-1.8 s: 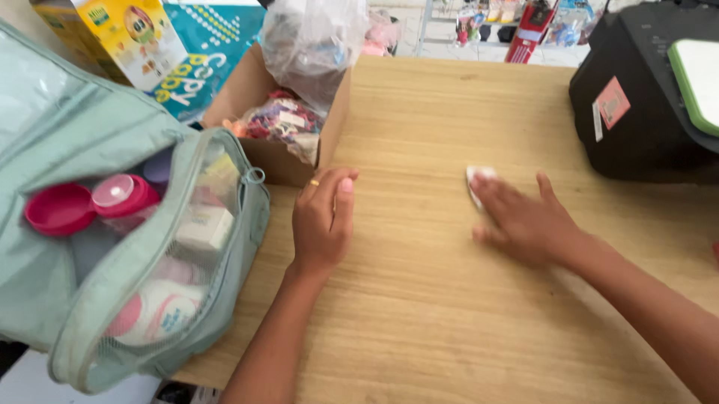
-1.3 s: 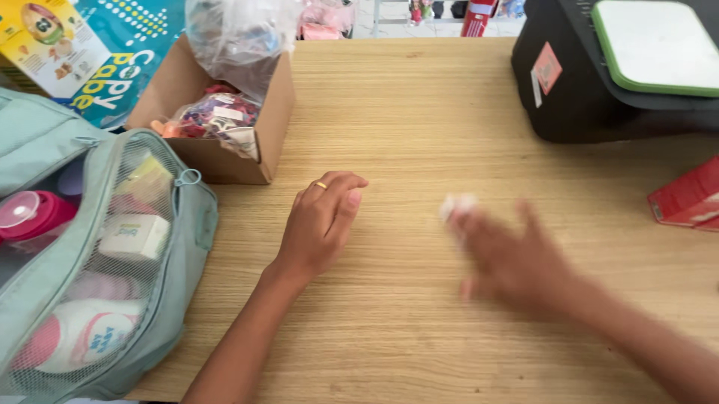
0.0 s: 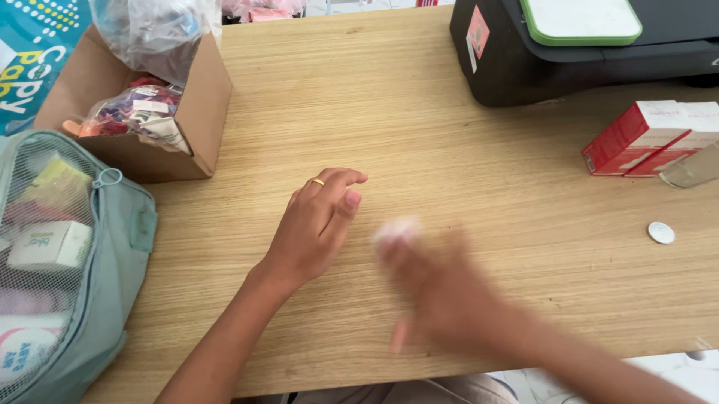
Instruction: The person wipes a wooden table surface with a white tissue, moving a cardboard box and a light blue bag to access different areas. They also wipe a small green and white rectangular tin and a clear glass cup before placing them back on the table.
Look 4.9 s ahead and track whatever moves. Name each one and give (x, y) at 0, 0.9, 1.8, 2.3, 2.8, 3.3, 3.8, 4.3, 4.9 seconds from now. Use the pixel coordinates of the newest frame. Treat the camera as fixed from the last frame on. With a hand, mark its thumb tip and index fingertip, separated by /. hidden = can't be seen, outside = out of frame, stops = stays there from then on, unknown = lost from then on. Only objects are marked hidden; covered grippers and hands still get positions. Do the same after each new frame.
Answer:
white tissue: (395, 236) (403, 248) (267, 285) (245, 335) (521, 202) (535, 243) (455, 327) (704, 282) (696, 266)
silver coin: (661, 232) (661, 232) (661, 232) (661, 232) (661, 232) (661, 232) (661, 232) (661, 232) (645, 230)
left hand: (356, 188)/(363, 179) (215, 329)/(204, 296) (132, 395)/(132, 354) (197, 365)/(204, 323) (392, 245)/(381, 212) (476, 273)/(469, 231) (488, 266)/(474, 225) (638, 272)/(648, 236) (638, 233)/(647, 219)
right hand: (392, 345)/(391, 256) (399, 336)/(402, 248) outside/(260, 298) outside/(241, 348) (492, 259)/(510, 194) (522, 327)/(539, 258) (467, 374)/(449, 329) (667, 325)/(691, 281) (640, 312)/(677, 259)

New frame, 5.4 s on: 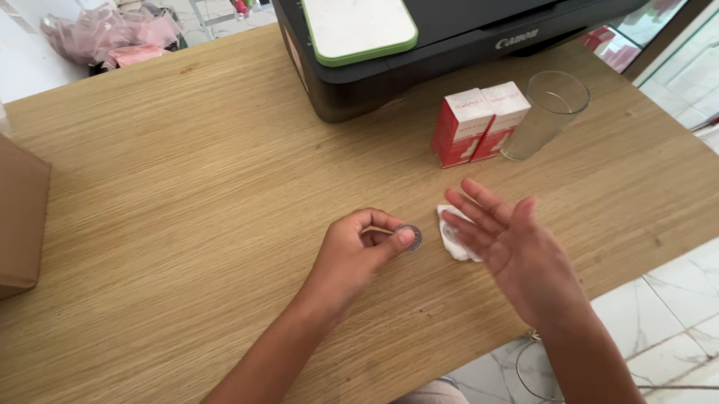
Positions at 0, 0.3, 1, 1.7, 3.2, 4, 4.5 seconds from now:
white tissue: (457, 232) (457, 232) (457, 232) (457, 232) (457, 232) (437, 210) (321, 151)
silver coin: (409, 237) (411, 246) (587, 354) (580, 359) hidden hidden hidden
wooden desk drawer: hidden hidden hidden (586, 304) (575, 289) hidden hidden
left hand: (413, 234)/(405, 232) (410, 242)/(408, 241) (584, 346)/(576, 344) (578, 351)/(569, 353) (685, 365)/(661, 331) (384, 282)/(385, 262) (258, 180)/(253, 169)
right hand: (523, 192)/(462, 185) (562, 192)/(479, 190) (594, 299)/(594, 303) (572, 322)/(571, 321) (564, 322)/(563, 307) (409, 313)/(418, 226) (303, 218)/(309, 164)

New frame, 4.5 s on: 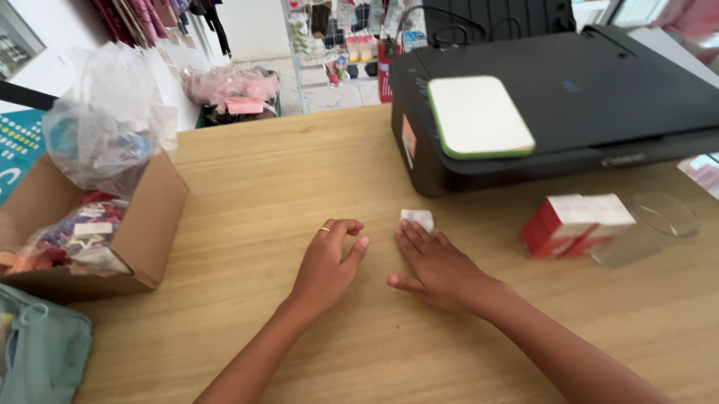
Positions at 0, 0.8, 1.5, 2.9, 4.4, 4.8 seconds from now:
white tissue: (417, 221) (358, 152) (298, 203) (332, 107) (314, 172) (384, 118)
left hand: (365, 238)/(359, 226) (298, 180)/(292, 169) (271, 157)/(267, 150) (253, 130)/(246, 118) (248, 154)/(262, 141) (267, 163)/(269, 135)
right hand: (391, 279)/(401, 230) (327, 182)/(347, 163) (291, 261)/(293, 210) (304, 128)/(326, 114) (302, 227)/(318, 180) (342, 128)/(379, 118)

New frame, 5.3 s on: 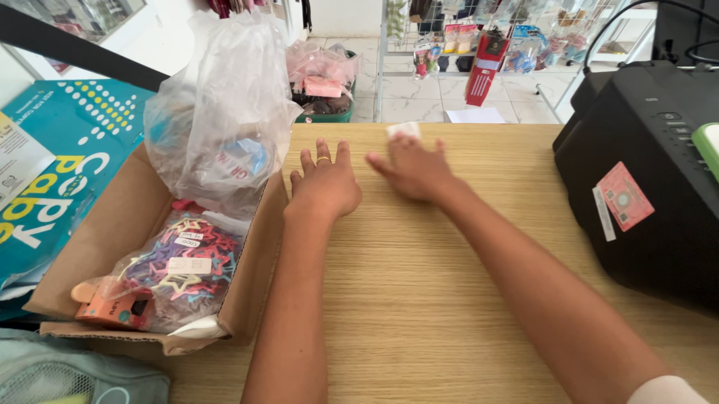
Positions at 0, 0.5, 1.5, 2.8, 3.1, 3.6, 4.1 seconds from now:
white tissue: (403, 134) (375, 139) (362, 165) (435, 284) (463, 322) (479, 293) (363, 391)
left hand: (351, 181)/(339, 140) (345, 172)/(330, 136) (344, 174)/(334, 135) (424, 293)/(411, 258) (449, 326)/(434, 280) (391, 307)/(379, 279) (347, 350)/(342, 324)
right hand: (369, 159)/(395, 136) (352, 175)/(367, 145) (365, 196)/(359, 186) (448, 283)/(436, 246) (499, 326)/(472, 260) (496, 294)/(492, 279) outside/(368, 403)

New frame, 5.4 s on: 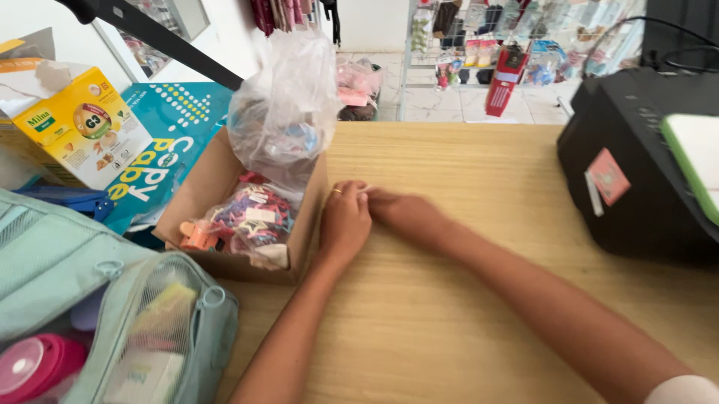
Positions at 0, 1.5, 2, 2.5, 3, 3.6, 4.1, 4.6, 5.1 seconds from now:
white tissue: hidden hidden hidden hidden (414, 122) (446, 139) (474, 154) (421, 152) hidden
left hand: (363, 195)/(365, 187) (348, 196)/(331, 152) (354, 203)/(341, 155) (355, 204)/(342, 157) (359, 196)/(341, 163) (362, 197)/(349, 162) (366, 201)/(354, 168) (373, 200)/(359, 166) (377, 195)/(349, 160)
right hand: (385, 216)/(371, 206) (354, 189)/(346, 181) (350, 155)/(346, 150) (394, 142)/(384, 98) (416, 137)/(408, 90) (437, 135)/(431, 95) (484, 171)/(472, 132) (434, 169)/(412, 149) (418, 138)/(406, 95)

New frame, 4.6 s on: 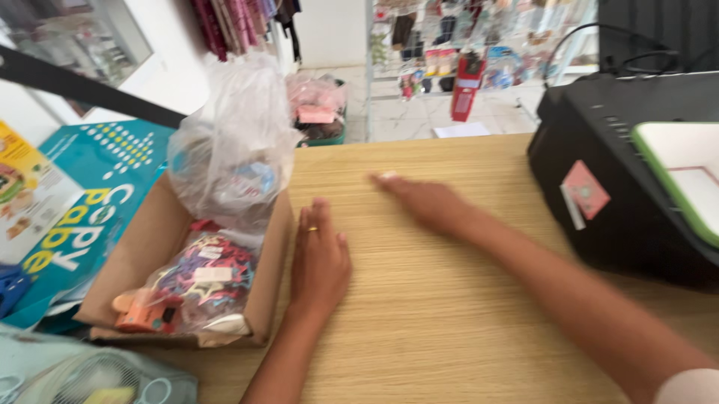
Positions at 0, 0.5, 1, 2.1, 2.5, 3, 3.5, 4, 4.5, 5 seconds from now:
white tissue: (388, 177) hidden hidden hidden outside outside outside (540, 322) outside outside
left hand: (342, 236)/(323, 201) (345, 231)/(310, 195) (332, 232)/(298, 196) (315, 316)/(312, 260) outside/(344, 381) outside outside outside outside outside
right hand: (403, 195)/(378, 175) (383, 161)/(366, 118) (329, 161)/(317, 137) (320, 315)/(307, 300) outside/(403, 374) outside/(515, 402) outside/(551, 402) (567, 324)/(568, 298) outside outside

